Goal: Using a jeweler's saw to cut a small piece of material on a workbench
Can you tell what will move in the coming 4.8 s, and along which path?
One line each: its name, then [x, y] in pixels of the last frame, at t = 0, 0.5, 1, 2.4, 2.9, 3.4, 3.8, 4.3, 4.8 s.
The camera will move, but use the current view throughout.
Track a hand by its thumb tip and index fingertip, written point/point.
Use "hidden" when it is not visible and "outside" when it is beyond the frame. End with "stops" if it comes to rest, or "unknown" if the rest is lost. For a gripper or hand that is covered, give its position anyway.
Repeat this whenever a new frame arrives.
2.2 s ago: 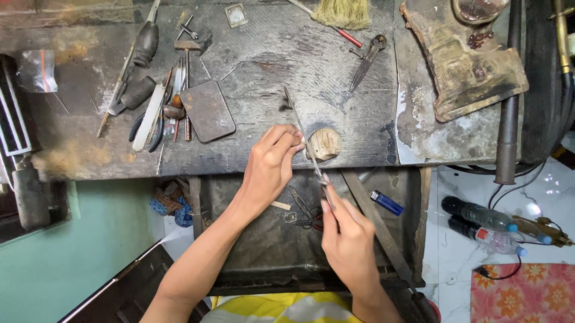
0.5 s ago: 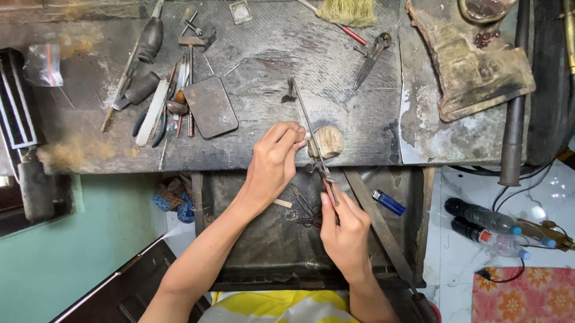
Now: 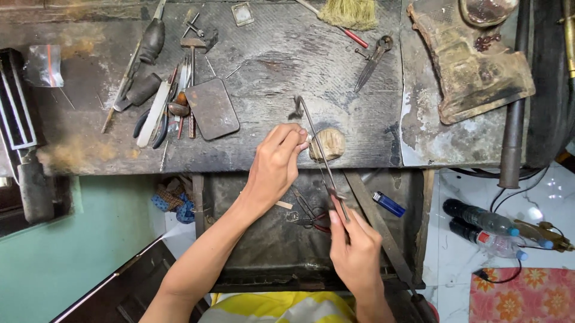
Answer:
jeweler's saw: [326, 169] [325, 164] [328, 167] [326, 165] [324, 162] [320, 149] [320, 152] [324, 155] [324, 159]
right hand: [335, 216]/[332, 198] [332, 210]/[331, 191] [336, 213]/[335, 194] [330, 215]/[330, 195] [333, 209]/[329, 192] [327, 194]/[325, 178] [327, 200]/[326, 184] [331, 206]/[330, 187] [331, 210]/[329, 190]

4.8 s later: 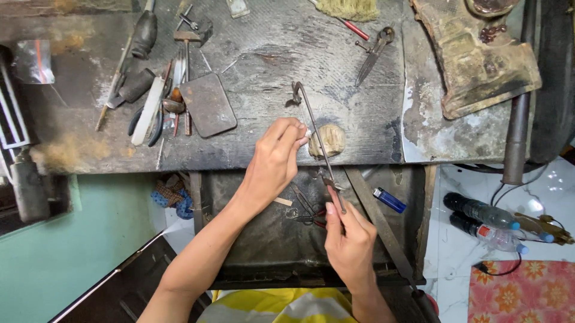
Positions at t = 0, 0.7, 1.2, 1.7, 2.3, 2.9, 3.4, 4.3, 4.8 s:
jeweler's saw: [323, 156] [326, 164] [320, 152] [320, 157] [321, 158] [326, 170] [325, 166] [319, 144] [326, 169]
right hand: [330, 208]/[328, 188] [330, 214]/[331, 194] [328, 202]/[326, 184] [326, 206]/[324, 188] [325, 203]/[323, 187] [331, 220]/[330, 201] [331, 214]/[328, 197] [322, 195]/[322, 176] [327, 221]/[328, 199]

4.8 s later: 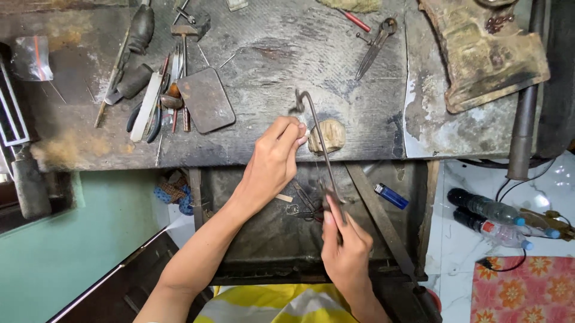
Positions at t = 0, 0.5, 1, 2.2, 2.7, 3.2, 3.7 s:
jeweler's saw: [326, 165] [322, 151] [321, 152] [324, 160] [350, 161] [368, 162] [365, 163]
left hand: [296, 135]/[298, 141] [297, 135]/[298, 142] [305, 135]/[302, 141] [297, 134]/[298, 143] [300, 135]/[301, 138] [300, 135]/[303, 127] [303, 141]/[296, 139]
right hand: [327, 217]/[328, 196] [322, 196]/[322, 177] [320, 196]/[320, 175] [319, 203]/[321, 184] [336, 208]/[341, 192] [345, 206]/[351, 193] [345, 207]/[350, 193]

